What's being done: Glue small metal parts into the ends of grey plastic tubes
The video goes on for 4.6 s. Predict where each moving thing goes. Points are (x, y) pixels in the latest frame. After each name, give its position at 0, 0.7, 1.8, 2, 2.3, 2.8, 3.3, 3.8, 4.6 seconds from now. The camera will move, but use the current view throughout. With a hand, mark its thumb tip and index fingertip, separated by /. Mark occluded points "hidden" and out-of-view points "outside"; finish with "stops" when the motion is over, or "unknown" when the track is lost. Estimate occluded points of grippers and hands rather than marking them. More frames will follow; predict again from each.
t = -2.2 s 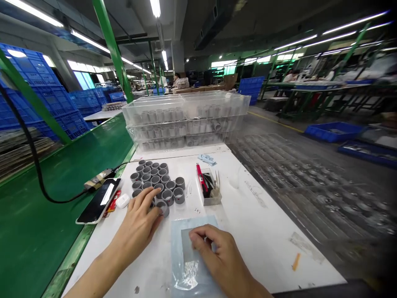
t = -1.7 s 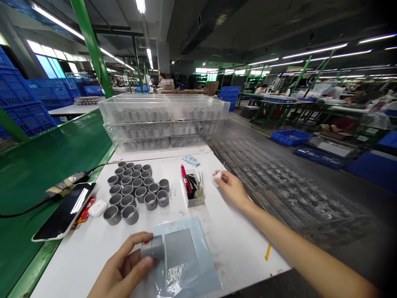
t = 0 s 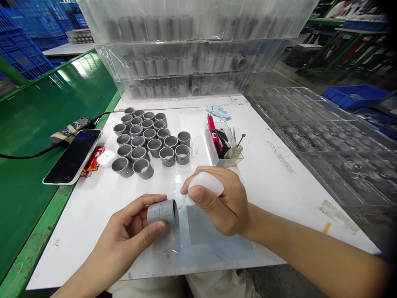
white glue bottle: (204, 186) (209, 181) (210, 173) (212, 173) (215, 173) (225, 174) (211, 181) (209, 181) (215, 174)
left hand: (167, 216)/(167, 197) (165, 214)/(164, 196) (164, 212)/(165, 198) (163, 212)/(166, 199) (162, 209)/(168, 202) (163, 212)/(165, 197) (168, 219)/(165, 199) (168, 220)/(165, 199) (165, 220)/(159, 208)
right hand: (189, 189)/(192, 208) (192, 183)/(192, 201) (195, 171)/(194, 192) (197, 171)/(195, 193) (200, 172)/(196, 194) (214, 173)/(203, 198) (193, 182)/(192, 197) (191, 183)/(187, 196) (204, 172)/(195, 192)

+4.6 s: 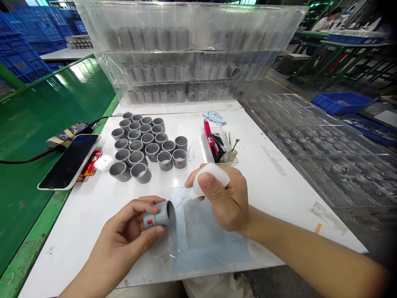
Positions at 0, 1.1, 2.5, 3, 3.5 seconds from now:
white glue bottle: (210, 178) (202, 183) (205, 177) (202, 180) (200, 182)
right hand: (200, 176)/(192, 196) (189, 180)/(183, 200) (193, 174)/(211, 202) (190, 176)/(184, 195) (190, 177)/(187, 202)

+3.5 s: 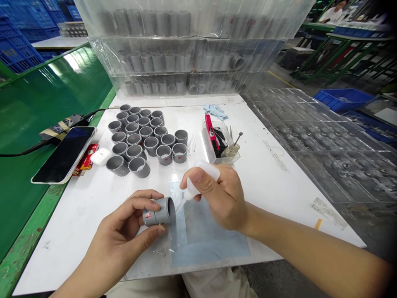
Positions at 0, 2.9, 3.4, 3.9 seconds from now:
white glue bottle: (202, 176) (247, 140) stops
small round metal part: hidden (301, 161) (265, 171) (267, 166)
small round metal part: hidden (293, 161) (258, 174) (262, 166)
right hand: (191, 170)/(187, 197) (316, 161)/(306, 158) (278, 169)/(268, 166) (279, 167)/(270, 163)

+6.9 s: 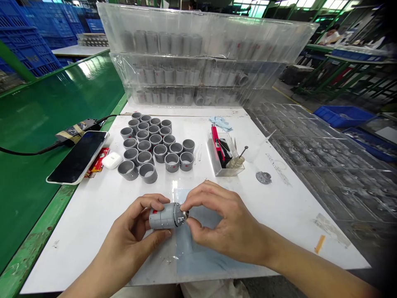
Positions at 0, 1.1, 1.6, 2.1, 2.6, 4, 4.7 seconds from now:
grey plastic tube: (164, 217) (171, 216) (196, 223) (195, 221) (193, 217) (205, 239) (203, 235)
small round metal part: (180, 214) (187, 212) (196, 224) (195, 222) (193, 220) hidden hidden
thin metal rod tool: (243, 153) (243, 153) (243, 153) (243, 151) (232, 197) (250, 151) (221, 228)
left hand: (167, 227)/(161, 210) (173, 228)/(169, 204) (195, 235)/(200, 211) (194, 232)/(192, 204) (194, 229)/(187, 202) (195, 243)/(206, 227) (199, 242)/(205, 222)
right hand: (193, 218)/(183, 211) (193, 216)/(188, 211) (217, 223)/(212, 227) (246, 154)/(244, 151) (248, 191)/(248, 188) (256, 150)/(253, 151) (223, 228)/(218, 228)

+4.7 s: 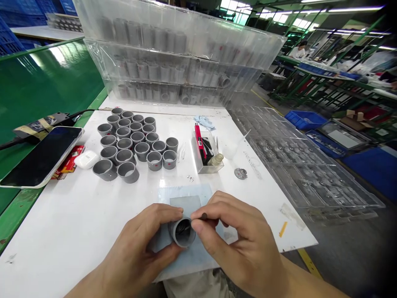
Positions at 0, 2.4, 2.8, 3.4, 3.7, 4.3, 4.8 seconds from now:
white glue bottle: (231, 151) (233, 153) (267, 135) (254, 150) (247, 174) (208, 185) (214, 180)
thin metal rod tool: (196, 222) (219, 149) stops
grey plastic tube: (128, 172) (128, 172) (128, 172) (148, 204) (151, 205) (149, 208) (149, 209)
right hand: (200, 222)/(195, 223) (233, 154)/(234, 149) (266, 137)/(261, 132) (233, 153)/(238, 127) (225, 173)/(208, 179) (182, 184)/(186, 196) (205, 177)/(208, 204)

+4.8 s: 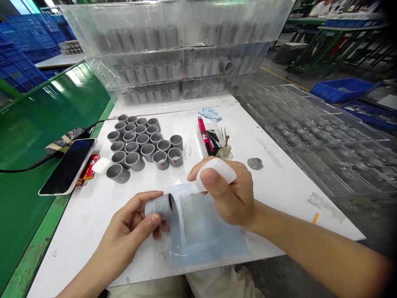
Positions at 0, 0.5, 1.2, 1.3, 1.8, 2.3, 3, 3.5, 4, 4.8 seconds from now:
white glue bottle: (215, 174) (205, 176) (204, 176) (205, 174) (202, 173) (208, 171) (202, 175) (205, 173) (203, 173) (208, 170)
left hand: (159, 208)/(161, 193) (161, 210)/(164, 197) (160, 208)/(164, 197) (160, 208)/(164, 197) (160, 207)/(165, 198) (156, 205)/(168, 201) (156, 206)/(166, 200) (165, 218)/(161, 200) (165, 217)/(161, 201) (164, 218)/(161, 221)
right hand: (200, 172)/(211, 199) (190, 175)/(195, 198) (190, 174)/(208, 200) (193, 171)/(213, 197) (190, 170)/(200, 195) (197, 168)/(217, 193) (188, 172)/(207, 201) (192, 169)/(217, 193) (190, 170)/(204, 197) (196, 165)/(212, 192)

